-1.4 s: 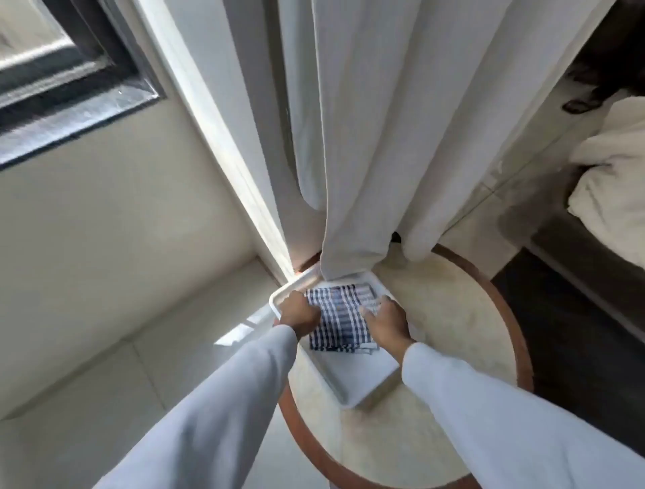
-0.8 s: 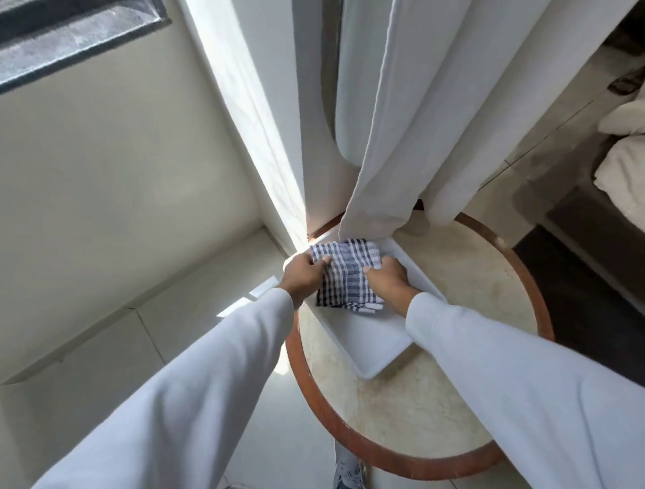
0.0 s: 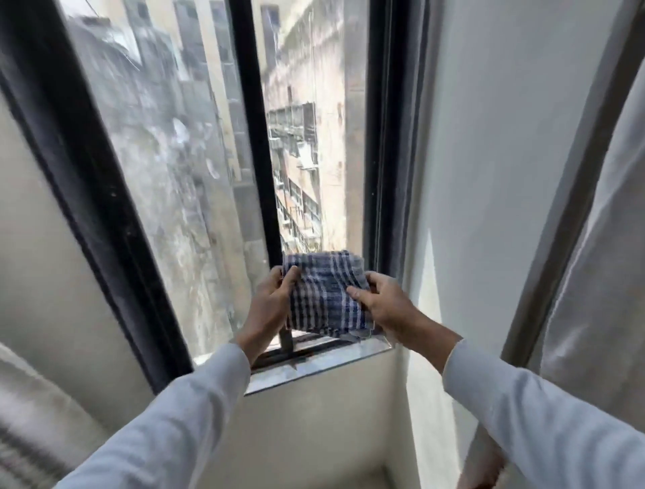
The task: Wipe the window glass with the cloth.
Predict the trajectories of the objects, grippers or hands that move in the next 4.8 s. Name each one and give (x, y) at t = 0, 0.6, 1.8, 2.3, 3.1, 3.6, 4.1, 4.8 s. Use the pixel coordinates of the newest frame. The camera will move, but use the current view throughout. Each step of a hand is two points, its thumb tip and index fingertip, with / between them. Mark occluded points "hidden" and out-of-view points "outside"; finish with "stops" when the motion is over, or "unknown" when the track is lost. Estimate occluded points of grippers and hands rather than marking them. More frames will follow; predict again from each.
blue and white checkered cloth: (326, 293) (255, 182) (172, 167) (174, 117) (314, 119) (324, 139) (306, 135) (327, 99)
left hand: (294, 268)/(304, 276) (161, 156)/(158, 155) (115, 122)/(72, 89) (119, 116)/(67, 88) (221, 113)/(197, 72) (276, 119)/(260, 81) (287, 120)/(262, 81) (287, 117)/(264, 82)
right hand: (352, 292)/(348, 288) (262, 181)/(261, 169) (166, 186)/(150, 159) (180, 133)/(168, 109) (314, 143)/(317, 124) (302, 154)/(313, 122) (295, 155)/(289, 128) (309, 114)/(315, 91)

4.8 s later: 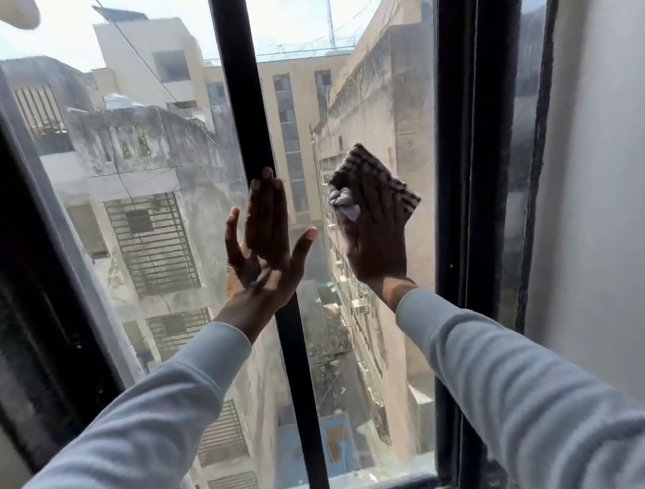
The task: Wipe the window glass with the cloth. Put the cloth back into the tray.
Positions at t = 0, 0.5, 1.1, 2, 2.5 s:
blue and white checkered cloth: (372, 188) (373, 267) (364, 307) outside outside
left hand: (310, 227)/(275, 180) (294, 231)/(270, 183) (274, 269)/(336, 278) outside outside
right hand: (345, 211)/(354, 177) (345, 276)/(368, 253) (391, 252)/(353, 257) outside outside

